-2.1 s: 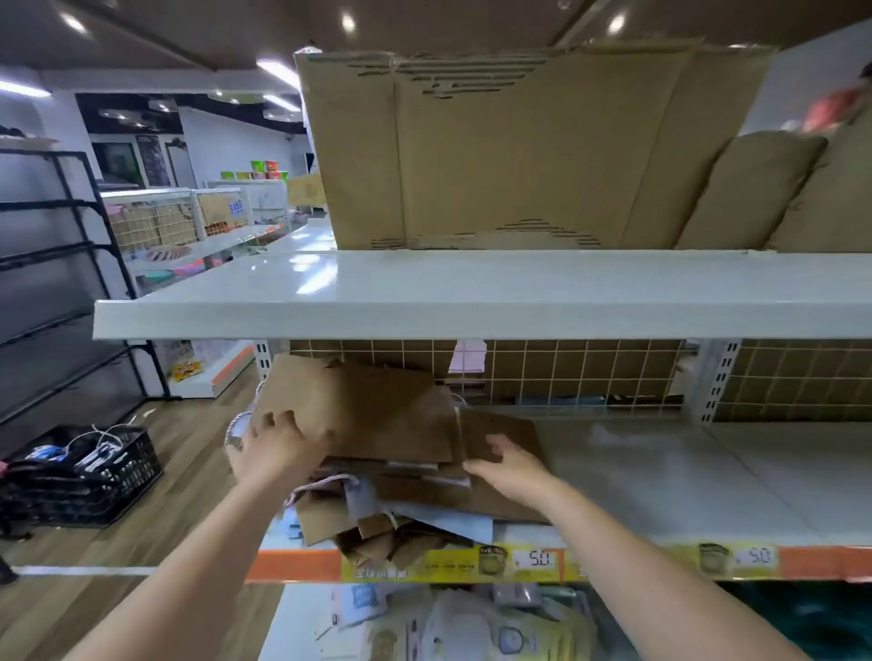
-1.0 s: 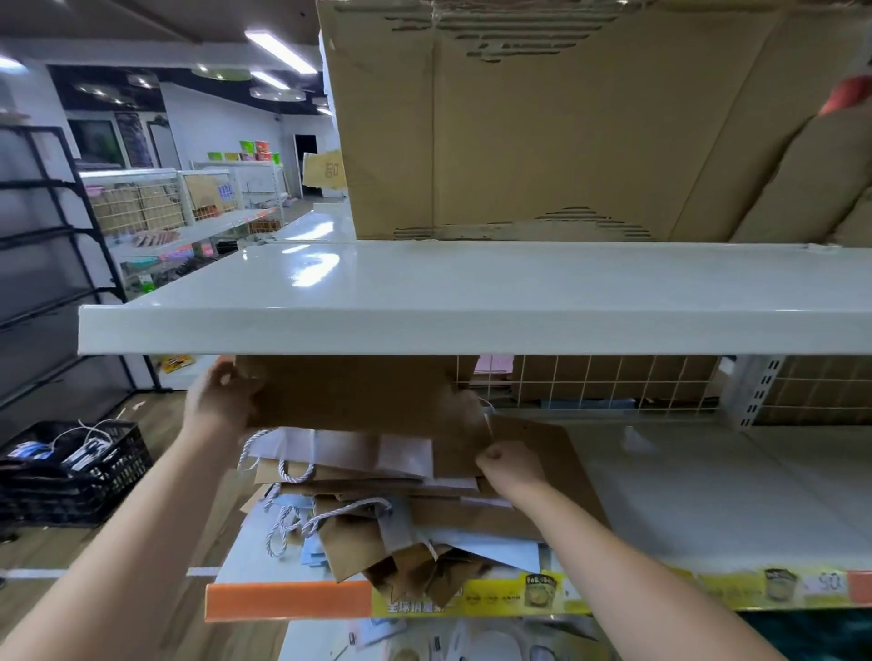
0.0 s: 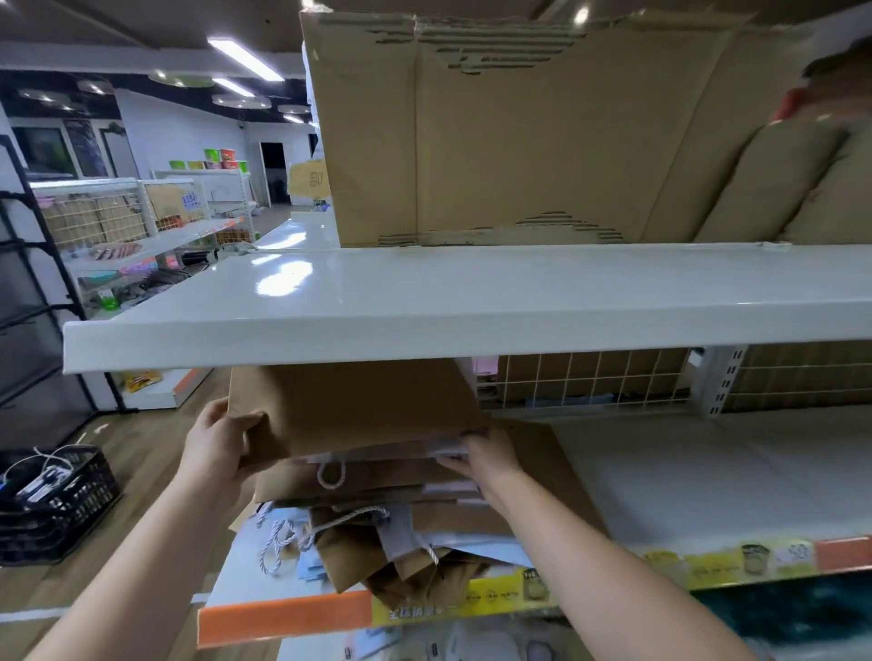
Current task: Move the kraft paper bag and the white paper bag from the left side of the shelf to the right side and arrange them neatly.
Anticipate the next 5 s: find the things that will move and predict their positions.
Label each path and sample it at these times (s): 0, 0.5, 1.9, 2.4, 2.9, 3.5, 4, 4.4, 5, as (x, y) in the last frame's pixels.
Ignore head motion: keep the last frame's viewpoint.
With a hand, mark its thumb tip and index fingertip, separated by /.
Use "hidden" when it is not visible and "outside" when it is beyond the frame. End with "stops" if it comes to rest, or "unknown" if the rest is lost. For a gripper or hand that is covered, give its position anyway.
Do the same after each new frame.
brown kraft paper bag: (352, 405) (439, 412) (787, 453) (864, 440) outside outside stops
white paper bag: (402, 450) (572, 418) outside outside outside outside outside outside outside
left hand: (260, 418)/(251, 395) (360, 424)/(357, 409) (739, 456)/(693, 442) (823, 435)/(799, 426) outside/(871, 425) outside outside outside outside
right hand: (460, 442)/(457, 419) (610, 462)/(616, 438) outside outside outside outside outside outside outside

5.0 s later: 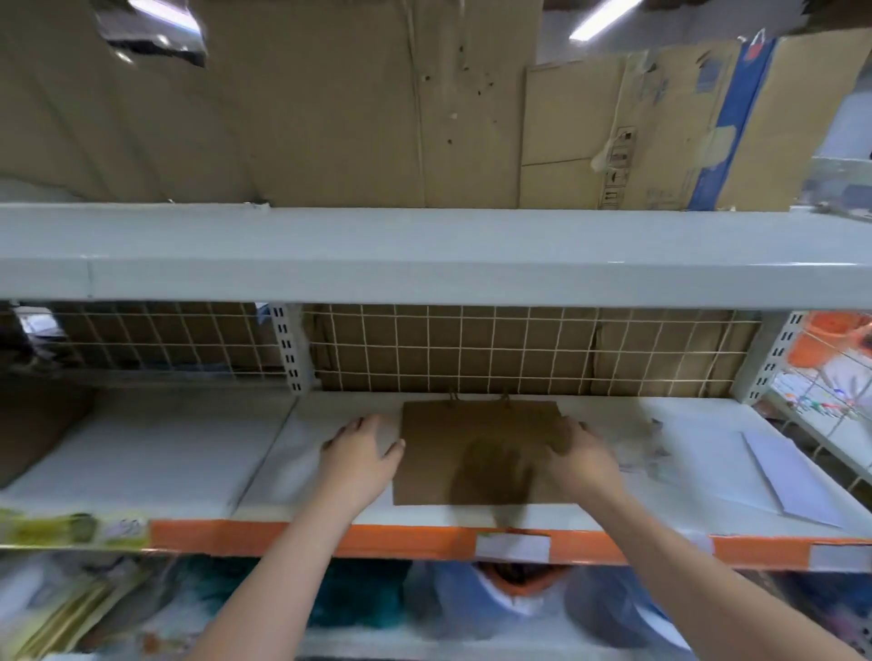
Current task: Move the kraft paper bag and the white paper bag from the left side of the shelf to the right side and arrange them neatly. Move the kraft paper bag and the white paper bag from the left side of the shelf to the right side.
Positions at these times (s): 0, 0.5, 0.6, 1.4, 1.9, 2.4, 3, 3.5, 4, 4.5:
white paper bag: hidden hidden hidden hidden hidden hidden outside outside outside (21, 421)
left hand: (401, 433)/(377, 408) (141, 481)/(144, 450) (80, 489)/(86, 455) outside outside outside outside outside outside outside
right hand: (539, 445)/(553, 420) (307, 472)/(328, 441) (261, 478)/(284, 445) (18, 439)/(55, 416) outside outside outside outside outside (52, 457)/(73, 432)

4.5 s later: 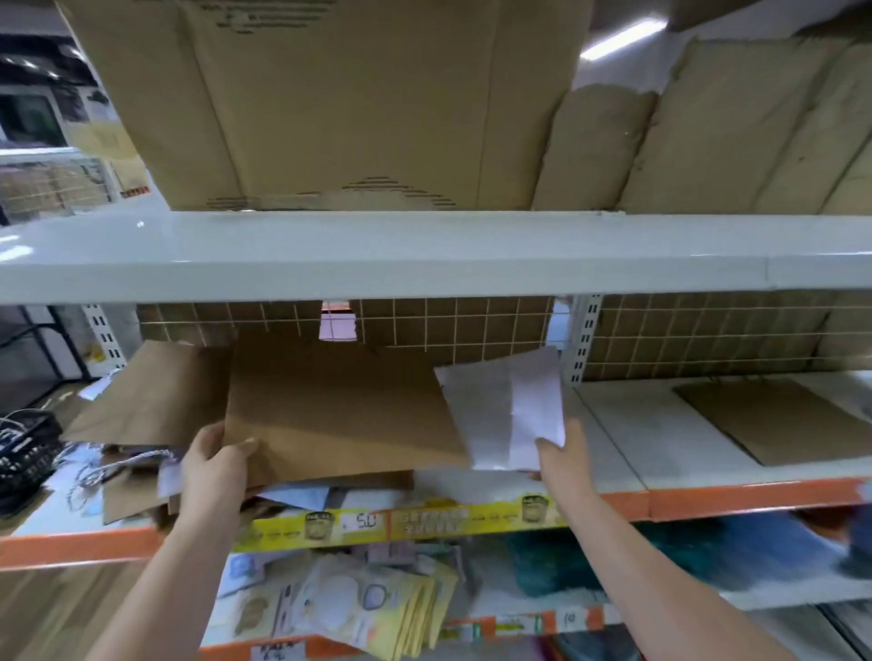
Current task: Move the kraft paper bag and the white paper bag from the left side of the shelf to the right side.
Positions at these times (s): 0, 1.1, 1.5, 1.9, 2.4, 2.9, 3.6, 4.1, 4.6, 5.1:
brown kraft paper bag: (341, 412) (641, 404) (726, 374) (765, 398) (744, 426) (753, 414) stops
white paper bag: (501, 412) (849, 443) outside outside outside outside outside outside hidden hidden
left hand: (254, 441)/(246, 417) (625, 399)/(600, 385) (711, 362)/(710, 347) (768, 390)/(738, 381) (781, 430)/(731, 422) (843, 438)/(790, 420) (810, 405)/(773, 397) (689, 423)/(649, 407) (535, 470)/(507, 456) (342, 455)/(320, 452)
right hand: (541, 442)/(544, 419) outside outside outside outside outside outside (791, 436)/(768, 408) (641, 453)/(618, 418) (469, 440)/(462, 407)

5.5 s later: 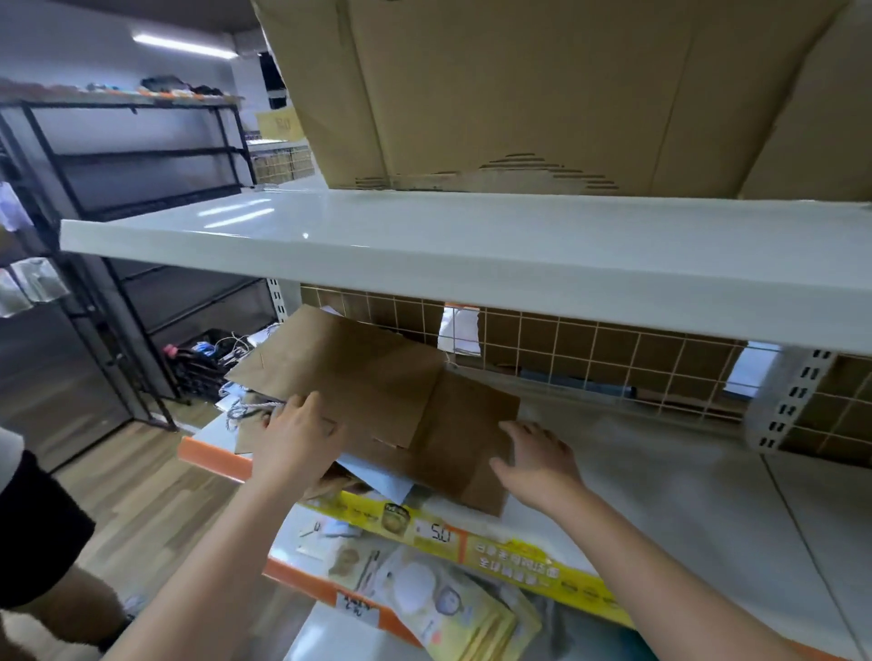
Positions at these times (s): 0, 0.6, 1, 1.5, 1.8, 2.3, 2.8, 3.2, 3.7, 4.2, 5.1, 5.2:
brown kraft paper bag: (341, 375) (350, 376) (289, 346) (298, 351) (321, 350) (358, 365) (342, 369) (346, 371) (339, 375) (329, 373) (333, 369) (346, 367)
white paper bag: hidden hidden (381, 393) (393, 388) (430, 392) (486, 417) (464, 458) (461, 453) (469, 453) (461, 448) (450, 438) (482, 439)
white paper bag: hidden hidden hidden hidden (444, 395) (524, 420) (496, 475) stops
left hand: (335, 416)/(322, 410) (296, 369)/(248, 353) (214, 332)/(202, 335) (221, 341)/(215, 332) (250, 347)/(249, 336) (288, 358)/(285, 343) (267, 369)/(269, 352) (271, 368)/(272, 351) (259, 373)/(262, 357) (251, 368)/(254, 350) (258, 377)/(248, 356) (265, 385)/(251, 363)
right hand: (490, 451)/(499, 415) (425, 445)/(454, 422) (394, 418)/(428, 413) (380, 418)/(407, 410) (468, 433)/(479, 415) (570, 459)/(578, 439) (555, 521)/(578, 479) (454, 487)/(484, 480) (455, 483)/(498, 481) (483, 481)/(482, 478) (480, 465)/(496, 445) (518, 470)/(529, 450)

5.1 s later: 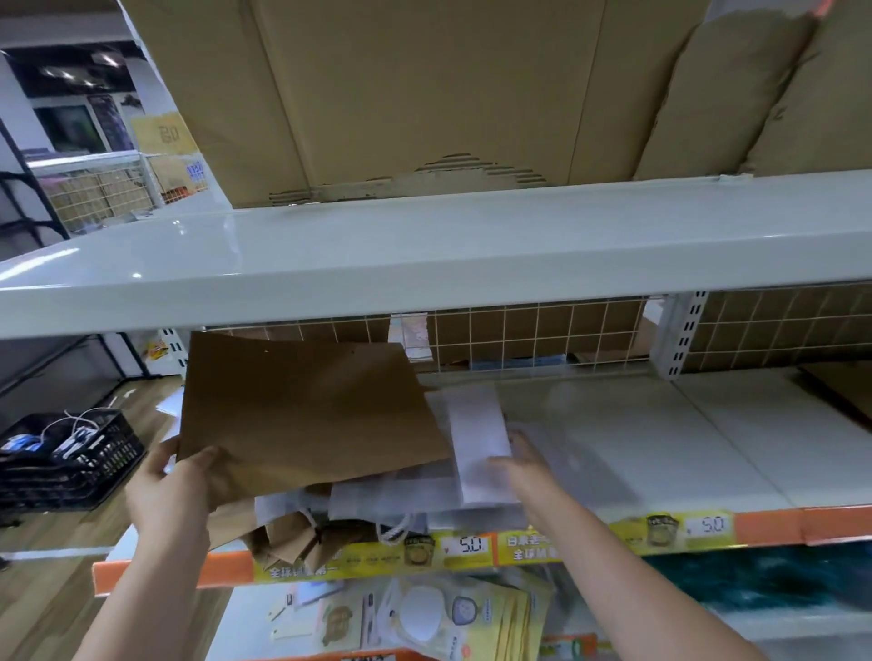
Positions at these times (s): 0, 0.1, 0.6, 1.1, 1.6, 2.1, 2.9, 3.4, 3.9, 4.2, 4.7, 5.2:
brown kraft paper bag: (307, 413) (317, 406) (467, 425) (644, 434) (742, 416) (813, 409) (861, 413) (857, 405) stops
white paper bag: (450, 447) (485, 437) (729, 431) outside outside outside outside outside stops
left hand: (220, 448)/(193, 427) (233, 455)/(199, 434) (430, 461)/(402, 444) (628, 444)/(588, 432) (734, 408)/(708, 401) (849, 388)/(802, 391) outside outside outside outside outside/(814, 490) (668, 564)/(618, 539)
right hand: (486, 462)/(494, 439) (524, 455)/(529, 433) (750, 465)/(747, 435) outside outside outside outside outside outside outside outside (771, 495)/(740, 465)

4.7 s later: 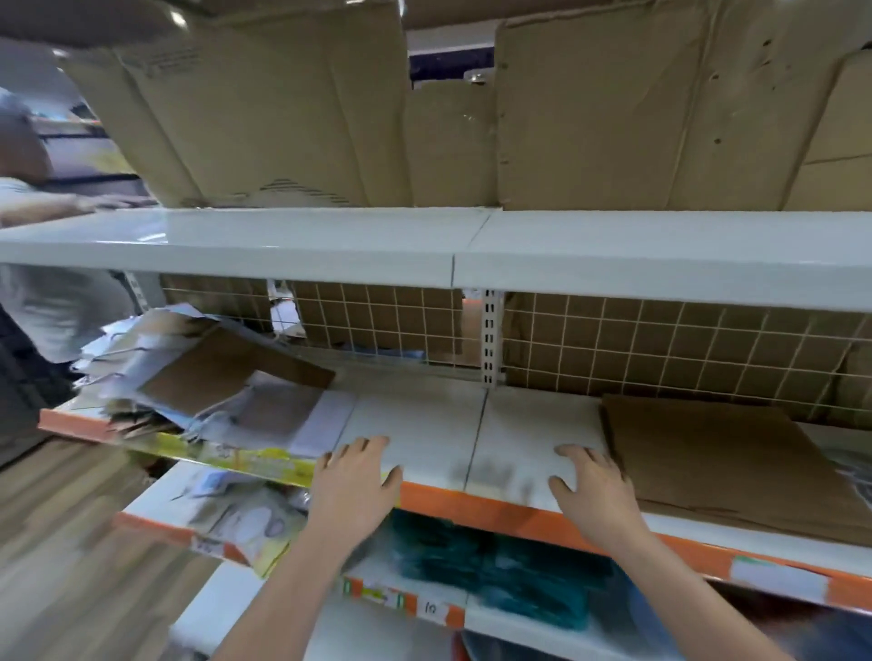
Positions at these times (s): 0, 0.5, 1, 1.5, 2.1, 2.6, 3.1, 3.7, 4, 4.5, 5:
brown kraft paper bag: (218, 371) (218, 371) (218, 371) (218, 371) (242, 378) (239, 358) (328, 385) (498, 418) (569, 412) (670, 430) (706, 457)
white paper bag: (279, 416) (279, 416) (279, 416) (279, 416) (299, 415) (343, 406) (483, 452) (701, 535) (805, 528) outside outside
left hand: (400, 468)/(387, 451) (241, 462)/(239, 446) (188, 399)/(177, 394) (190, 389)/(169, 374) (175, 373)/(172, 357) (181, 353)/(179, 334) (260, 390)/(255, 369) (427, 416)/(420, 396) (507, 409)/(495, 387) (616, 421)/(602, 400) (677, 454)/(629, 431)
right hand: (551, 471)/(554, 441) (396, 460)/(404, 440) (326, 417)/(347, 409) (278, 431)/(345, 423) (318, 432)/(346, 424) (375, 439)/(387, 420) (512, 531)/(546, 495) outside/(777, 614) outside outside outside

